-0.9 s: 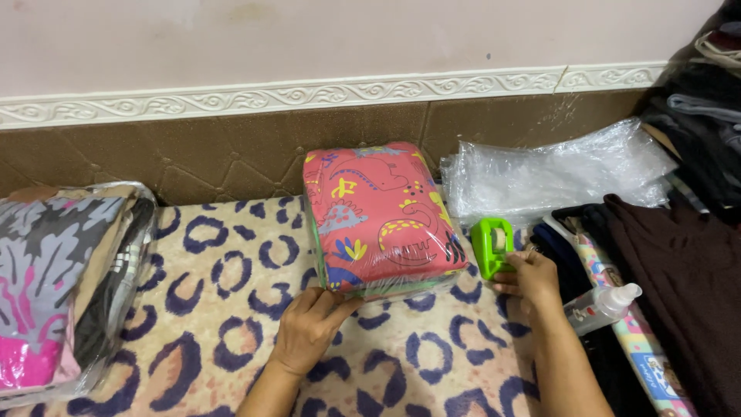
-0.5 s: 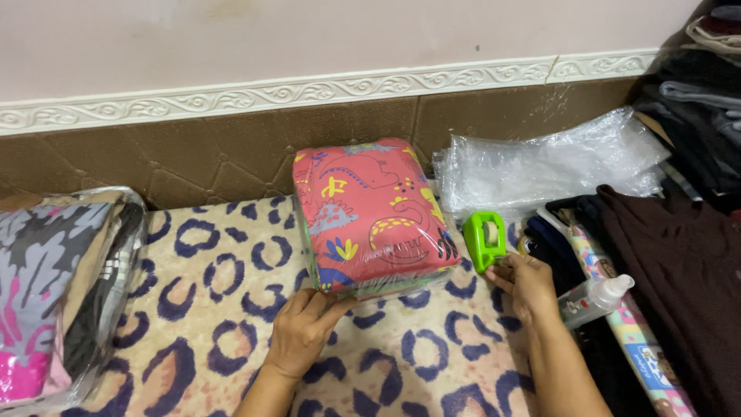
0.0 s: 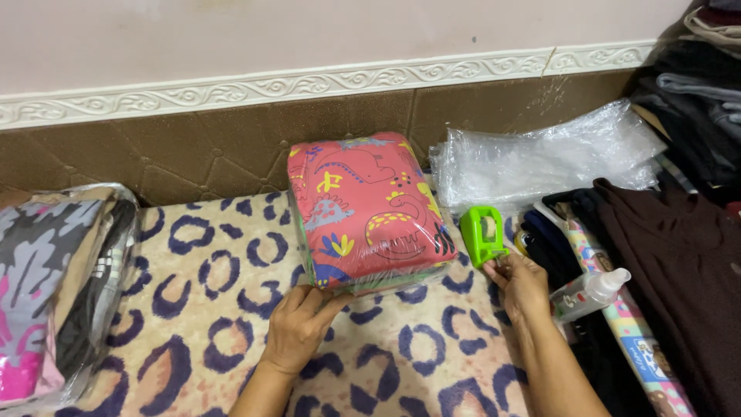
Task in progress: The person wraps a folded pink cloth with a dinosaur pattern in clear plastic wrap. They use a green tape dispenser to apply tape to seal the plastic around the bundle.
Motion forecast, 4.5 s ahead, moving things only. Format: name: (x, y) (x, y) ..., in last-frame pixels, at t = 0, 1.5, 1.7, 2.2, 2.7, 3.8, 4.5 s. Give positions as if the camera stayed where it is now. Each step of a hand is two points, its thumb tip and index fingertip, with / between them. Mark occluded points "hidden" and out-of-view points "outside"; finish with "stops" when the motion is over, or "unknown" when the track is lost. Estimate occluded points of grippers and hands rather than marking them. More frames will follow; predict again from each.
piece of clear tape: hidden (469, 275) (372, 313) (348, 308) (351, 306) (363, 295) hidden
left hand: (332, 304)/(350, 289) (331, 304)/(345, 292) (330, 307)/(347, 292) (332, 309)/(348, 292) (331, 307)/(350, 291) (333, 309)/(343, 292) (323, 293)/(257, 265)
right hand: (507, 257)/(501, 256) (465, 277)/(464, 277) (380, 324)/(379, 323) (352, 314)/(354, 313) (357, 313)/(354, 307) (374, 294)/(392, 302) (472, 242)/(467, 233)

